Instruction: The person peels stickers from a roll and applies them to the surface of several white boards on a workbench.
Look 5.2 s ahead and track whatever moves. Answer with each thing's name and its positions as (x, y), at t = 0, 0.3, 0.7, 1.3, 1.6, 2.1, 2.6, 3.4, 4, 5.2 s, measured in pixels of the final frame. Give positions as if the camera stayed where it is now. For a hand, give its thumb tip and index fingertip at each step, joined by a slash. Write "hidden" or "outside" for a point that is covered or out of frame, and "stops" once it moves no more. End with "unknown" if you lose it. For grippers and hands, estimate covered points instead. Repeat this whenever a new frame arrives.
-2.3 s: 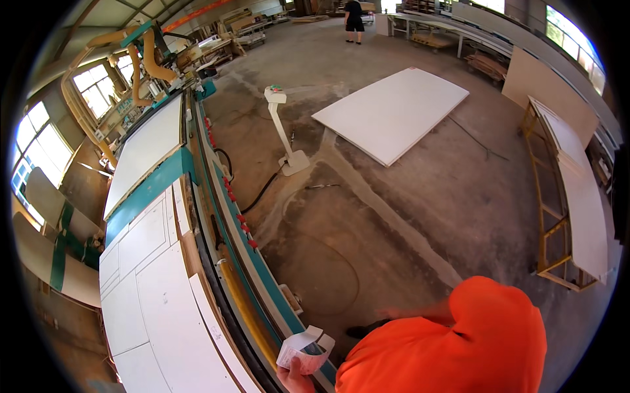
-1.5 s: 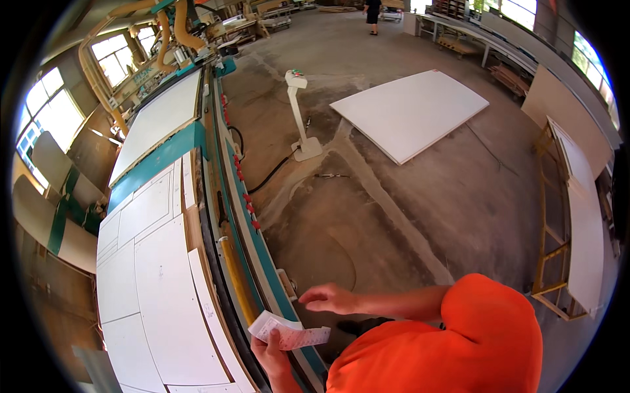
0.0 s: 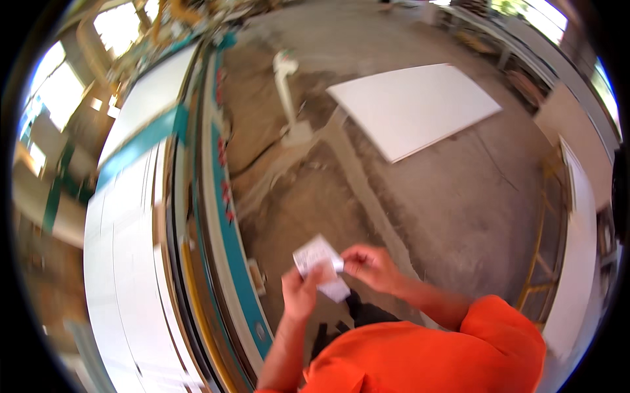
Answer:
long strip of label backing paper: (320, 263) (277, 285) outside outside outside outside outside outside outside outside
white printed label sticker: hidden hidden hidden outside outside (166, 388) (167, 387) (174, 388) stops
left hand: (318, 268)/(324, 265) (281, 303)/(283, 291) outside outside outside outside outside outside outside outside
right hand: (347, 267)/(344, 259) (325, 286)/(320, 278) outside outside outside (171, 383)/(171, 383) (176, 386)/(173, 385) (185, 390)/(183, 391) outside (178, 392)/(176, 392)

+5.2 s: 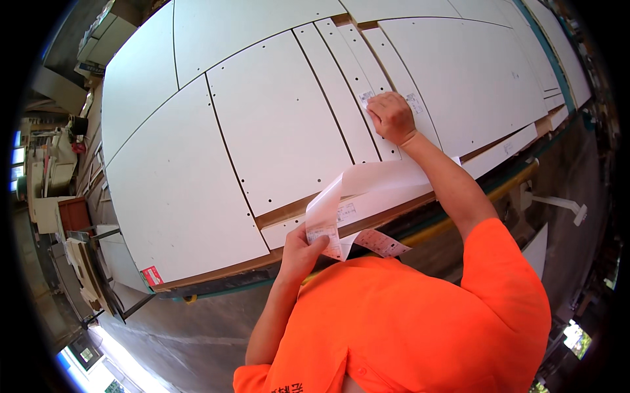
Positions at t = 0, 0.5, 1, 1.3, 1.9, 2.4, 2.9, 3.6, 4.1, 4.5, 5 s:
long strip of label backing paper: (330, 216) (330, 220) (323, 214) (321, 208) (347, 217) (348, 202) (349, 194) (345, 191) (352, 181) (352, 182) (357, 184)
white printed label sticker: hidden hidden hidden hidden (333, 233) (333, 217) (334, 208) (335, 202) (342, 205) (343, 205) (347, 212)
left hand: (327, 238)/(328, 224) (325, 238)/(327, 224) (315, 230)/(317, 216) (318, 217)/(321, 204) (338, 244)/(342, 235) (331, 228)/(335, 221) (335, 223)/(337, 213) (335, 227)/(338, 211) (339, 231)/(345, 215) (339, 233)/(345, 220) (341, 239)/(347, 229)
right hand: (372, 109)/(372, 107) (368, 122)/(364, 105) (378, 134)/(382, 136) (344, 212)/(335, 203) (346, 242)/(345, 227) (346, 225)/(345, 211) (350, 213)/(349, 204) (353, 209)/(358, 201) (358, 205)/(366, 202) stops

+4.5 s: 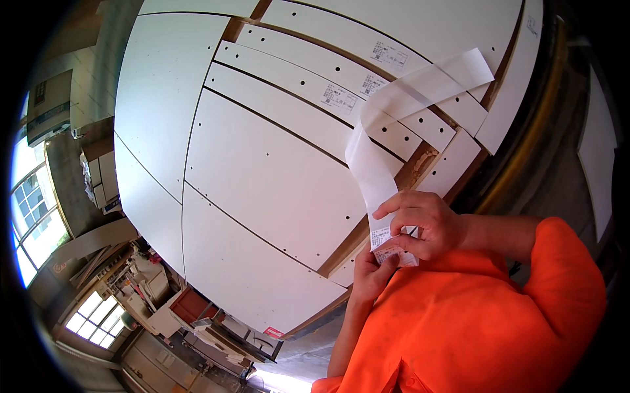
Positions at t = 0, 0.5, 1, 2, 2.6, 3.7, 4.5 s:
long strip of label backing paper: (380, 201) (386, 201) (414, 213) (432, 214) (434, 203) (433, 202) hidden
white printed label sticker: (382, 236) (390, 242) (391, 239) (388, 105) (354, 77) stops
left hand: (394, 257)/(396, 237) (400, 261)/(403, 244) (412, 269)/(419, 251) (413, 240)/(415, 233) (412, 228)/(410, 225) (411, 228)/(411, 226) unknown
right hand: (396, 238)/(403, 232) (396, 245)/(405, 234) (408, 238)/(414, 232) (409, 111)/(410, 109) (374, 77)/(376, 73) (373, 84)/(375, 79) (372, 83)/(376, 80)

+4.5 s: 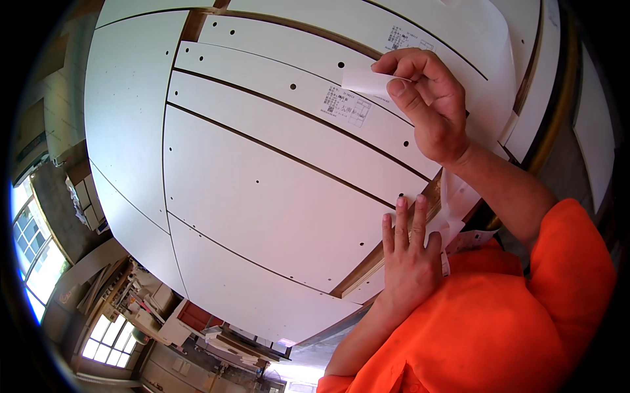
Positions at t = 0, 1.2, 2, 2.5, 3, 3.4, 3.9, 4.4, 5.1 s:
long strip of label backing paper: hidden (453, 216) (450, 212) (450, 218) (452, 215) (453, 217) (455, 219) (451, 202) (452, 208)
white printed label sticker: (366, 81) (380, 67) (382, 62) (389, 56) (387, 65) (386, 67) (297, 130) (304, 136) (311, 140)
right hand: (393, 86)/(397, 82) (410, 73)/(399, 64) (413, 66)/(403, 60) (418, 56)/(405, 51) (417, 63)/(404, 58) (418, 65)/(403, 59) (328, 133)/(330, 132) (330, 143)/(325, 142) (332, 183)/(309, 140)

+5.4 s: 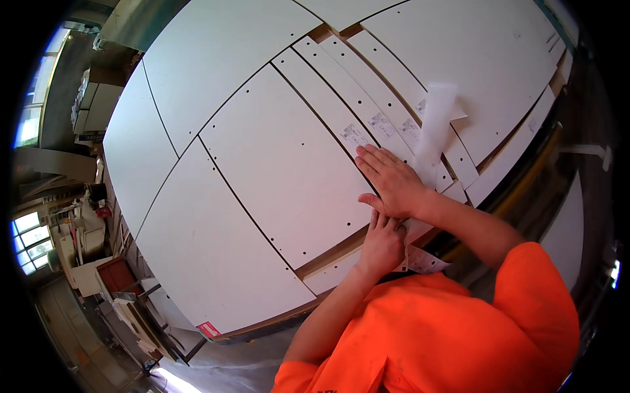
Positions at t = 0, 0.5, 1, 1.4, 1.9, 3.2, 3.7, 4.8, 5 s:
long strip of label backing paper: (418, 231) (376, 233) (322, 280) (280, 284) (325, 237) (338, 244) (349, 242) (337, 269) (336, 269)
left hand: (399, 239)/(403, 229) (370, 234)/(378, 225) (322, 301)/(322, 287) (274, 319)/(271, 305) (309, 285)/(308, 275) (320, 295)/(314, 282) (328, 297)/(320, 284) stops
right hand: (362, 196)/(361, 158) (405, 245)/(409, 235) (398, 272)/(397, 268) (400, 258)/(401, 253) (343, 298)/(333, 287) (340, 289)/(332, 280) (345, 288)/(339, 281) (348, 278)/(339, 273) (348, 278)/(338, 273)

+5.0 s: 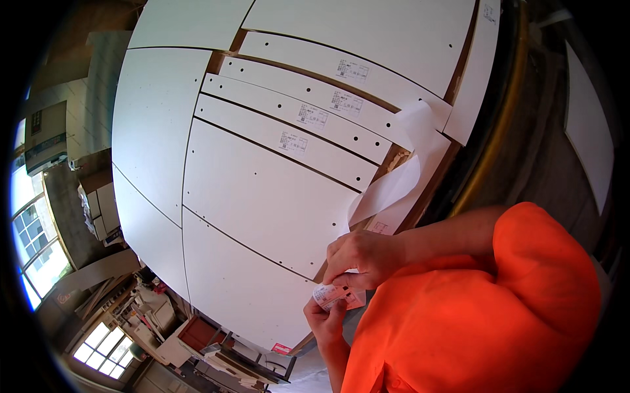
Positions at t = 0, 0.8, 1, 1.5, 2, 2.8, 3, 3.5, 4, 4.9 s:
long strip of label backing paper: (335, 275) (324, 243) (315, 248) (332, 272) (302, 348) (338, 279) (342, 279) (334, 317) (335, 314) (355, 312)
white printed label sticker: (326, 294) hidden hidden hidden hidden hidden hidden (321, 316) (261, 280) (250, 171)
left hand: (340, 300)/(334, 289) (346, 312)/(344, 304) (338, 317)/(330, 308) (336, 333)/(322, 324) (304, 362)/(299, 350) (302, 339)/(304, 341) (300, 342)/(307, 339) (339, 320)/(335, 309) (349, 330)/(342, 318) (358, 341)/(357, 331)
right hand: (342, 284)/(331, 283) (349, 323)/(328, 319) (343, 324)/(323, 317) (341, 332)/(333, 327) (323, 332)/(307, 328) (321, 342)/(316, 331) (323, 341)/(315, 333) (322, 312)/(321, 306) (273, 269)/(274, 281) (257, 170)/(254, 168)

